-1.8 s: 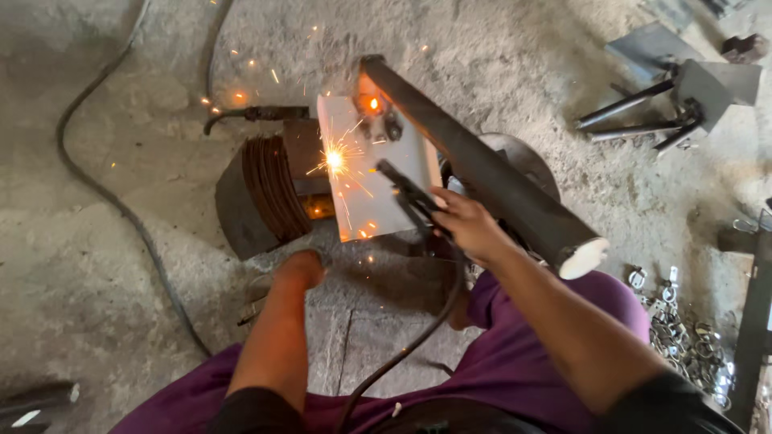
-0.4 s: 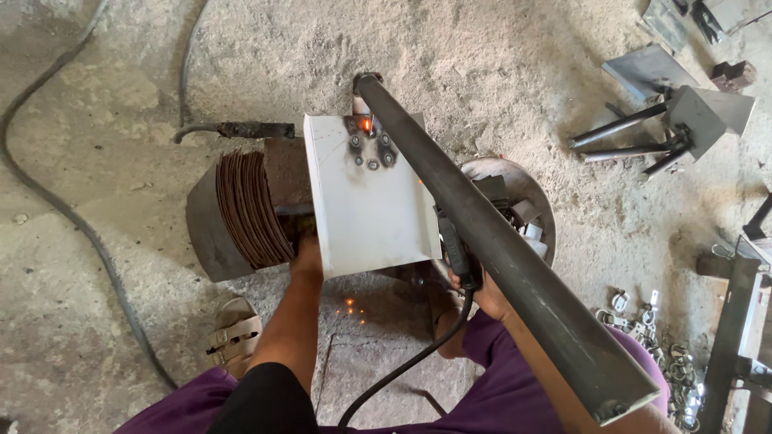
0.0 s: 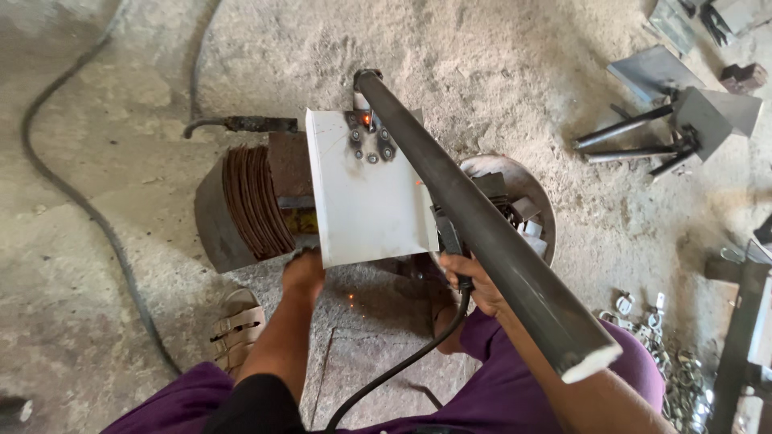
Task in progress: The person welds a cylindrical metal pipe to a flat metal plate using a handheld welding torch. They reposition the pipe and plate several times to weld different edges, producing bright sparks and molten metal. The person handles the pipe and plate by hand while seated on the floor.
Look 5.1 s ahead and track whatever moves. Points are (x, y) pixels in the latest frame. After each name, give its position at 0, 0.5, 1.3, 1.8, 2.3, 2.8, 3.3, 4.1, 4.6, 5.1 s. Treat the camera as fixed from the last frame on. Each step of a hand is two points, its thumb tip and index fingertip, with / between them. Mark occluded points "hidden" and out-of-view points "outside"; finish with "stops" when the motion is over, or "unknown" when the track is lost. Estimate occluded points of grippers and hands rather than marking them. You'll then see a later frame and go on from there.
metal pipe and plate assembly: (380, 181) (380, 181) (380, 181) (380, 181) (380, 181) (380, 181) (380, 181) (404, 202) (401, 191) (395, 181)
black welding electrode holder with cable: (451, 245) (392, 270) (461, 293) (440, 301) (435, 289) (473, 293) (436, 337) (390, 276) (395, 272) (400, 271)
thin welding rod: hidden hidden hidden (305, 361) (314, 361) (343, 261) (357, 275) (379, 209) (388, 209) (387, 209)
left hand: (314, 264)/(316, 261) (205, 302)/(204, 297) (323, 313)/(327, 306) (359, 331)/(358, 312) (379, 325)/(386, 301) (319, 270)/(314, 258) (304, 259)/(278, 239) (342, 292)/(332, 264) (344, 268)/(334, 252) (354, 271)/(341, 260)
right hand: (444, 257)/(454, 243) (388, 302)/(402, 258) (458, 322)/(480, 277) (442, 336)/(447, 299) (434, 327)/(441, 313) (475, 317)/(453, 281) (407, 385)/(417, 319) (379, 310)/(405, 247) stops

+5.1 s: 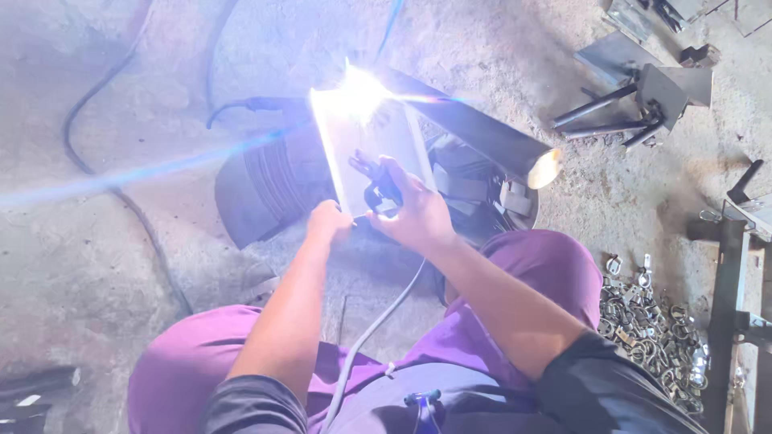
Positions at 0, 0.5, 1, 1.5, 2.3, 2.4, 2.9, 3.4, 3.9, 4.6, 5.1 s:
black welding electrode holder with cable: (379, 180) (372, 192) (374, 197) (368, 200) (369, 196) (367, 192) (366, 195) (364, 195) (366, 198) stops
thin welding rod: (361, 127) (349, 137) (351, 143) (343, 138) (345, 142) (342, 136) (343, 145) (341, 143) (342, 144) stops
left hand: (352, 221)/(340, 215) (353, 217)/(342, 211) (298, 170)/(276, 148) (298, 172)/(273, 145) (291, 169)/(267, 143) (292, 168)/(266, 140) (294, 163)/(270, 137) (294, 170)/(269, 146) stops
right hand: (370, 217)/(384, 155) (374, 221)/(375, 163) (378, 223)/(374, 173) (368, 221)/(372, 171) (365, 220)/(373, 173) (364, 218)/(371, 171) (367, 215)/(362, 186) (364, 222)/(370, 176) stops

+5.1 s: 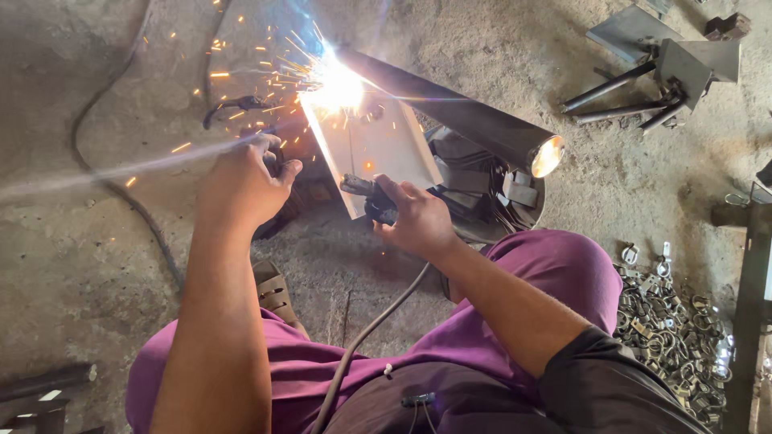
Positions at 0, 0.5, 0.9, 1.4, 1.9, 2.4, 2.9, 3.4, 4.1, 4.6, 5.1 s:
black welding electrode holder with cable: (374, 197) (379, 197) (379, 199) (386, 194) (413, 200) (446, 203) (426, 188) (414, 207) (376, 205) stops
thin welding rod: (351, 142) (358, 142) (354, 143) (360, 141) (384, 132) (407, 124) hidden hidden (354, 156) stops
left hand: (296, 166)/(274, 143) (299, 168)/(276, 143) (296, 169)/(276, 146) (295, 170)/(273, 147) (293, 173)/(272, 149) (291, 172)/(269, 147) (289, 174)/(266, 150) stops
right hand: (377, 223)/(379, 175) (378, 224)/(384, 175) (379, 226)/(382, 179) (382, 218)/(397, 171) (394, 216)/(420, 178) (439, 178)/(450, 176) (412, 191)/(429, 173) (397, 221)/(422, 187) (377, 230)/(384, 186) stops

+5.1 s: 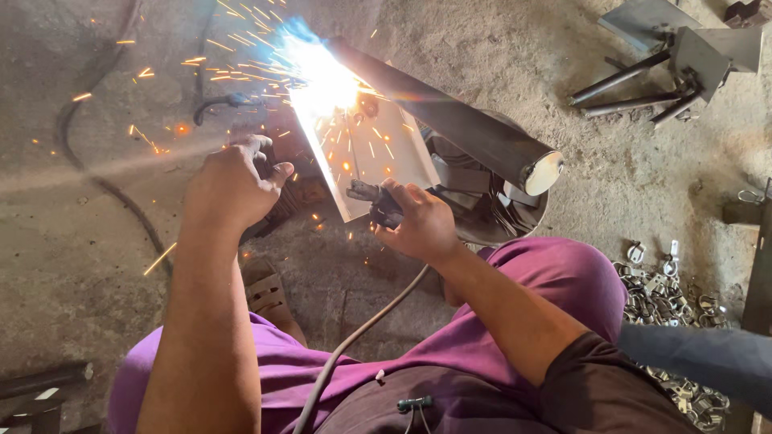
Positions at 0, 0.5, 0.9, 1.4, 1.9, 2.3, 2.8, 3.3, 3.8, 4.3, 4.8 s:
metal pipe and plate assembly: (374, 142) (374, 142) (374, 142) (419, 179) (381, 169) (372, 169) (375, 166) stops
black welding electrode holder with cable: (379, 200) (372, 205) (431, 204) (450, 154) (446, 162) (435, 163) (437, 163) (430, 168) (418, 177) stops
thin welding rod: (353, 149) (349, 156) (371, 144) (398, 129) (425, 113) (411, 114) (418, 115) (414, 126) (401, 125) stops
left hand: (289, 170)/(263, 143) (291, 165)/(268, 136) (388, 176)/(386, 107) (416, 196)/(432, 156) (348, 191)/(344, 130) (370, 162)/(361, 115) (369, 147)/(373, 115) (369, 148)/(381, 115) (366, 143)/(380, 114) (363, 141)/(373, 106) (356, 139)/(376, 92)
right hand: (379, 228)/(388, 181) (372, 232)/(379, 184) (401, 204)/(429, 174) (426, 169)/(452, 150) (422, 170)/(443, 152) (412, 175)/(436, 154) (411, 178)/(433, 163) (406, 184)/(428, 165) (394, 192)/(417, 172) (390, 202)/(411, 179) (390, 197)/(415, 173)

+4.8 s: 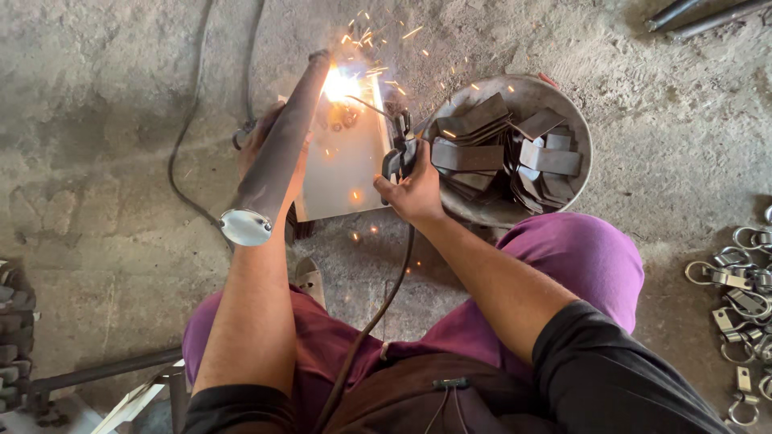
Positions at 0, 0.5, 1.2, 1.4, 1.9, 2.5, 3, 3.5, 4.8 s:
metal pipe and plate assembly: (338, 147) (336, 146) (335, 144) (335, 143) (332, 142) (334, 156) (378, 63) (273, 34) (278, 43)
black welding electrode holder with cable: (402, 149) (403, 148) (402, 146) (402, 146) (398, 147) (478, 103) (523, 97) (394, 159) (375, 133)
thin welding rod: (372, 106) (371, 105) (373, 105) (373, 104) (367, 106) hidden hidden (334, 111) (342, 98)
left hand: (301, 132)/(293, 87) (304, 126)/(295, 72) (314, 139)/(291, 126) (313, 136)/(292, 127) (305, 127)/(294, 122) (311, 150)/(317, 109) outside (155, 138)/(134, 141) (148, 141)/(127, 138)
right hand: (376, 177)/(404, 146) (379, 174)/(407, 145) (377, 174)/(403, 142) (378, 174)/(404, 142) (377, 176)/(399, 144) (437, 114)/(478, 98) (465, 132)/(520, 91) (376, 194)/(399, 112) (359, 169)/(391, 100)

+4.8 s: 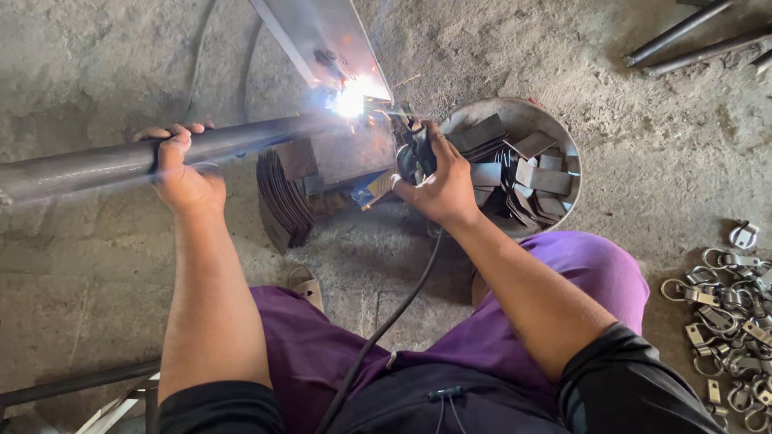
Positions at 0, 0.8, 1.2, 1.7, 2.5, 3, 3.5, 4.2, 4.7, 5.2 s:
metal pipe and plate assembly: (323, 54) (320, 60) (324, 61) (322, 62) (329, 59) (330, 59) (331, 61) (329, 68) (332, 70) (342, 69)
left hand: (183, 141)/(161, 136) (181, 139)/(160, 136) (179, 136)/(160, 135) (184, 142)/(164, 138) (184, 145)/(167, 137) (185, 138)/(168, 140) (184, 142)/(165, 137) (186, 142)/(170, 141) (189, 144)/(170, 141) (215, 129)/(189, 125)
right hand: (397, 181)/(433, 117) (394, 180)/(423, 119) (396, 167)/(418, 115) (394, 174)/(419, 121) (394, 177)/(422, 117) (395, 172)/(417, 123) (397, 176)/(431, 121) (390, 183)/(405, 142) (399, 176)/(434, 115) (398, 177)/(422, 113)

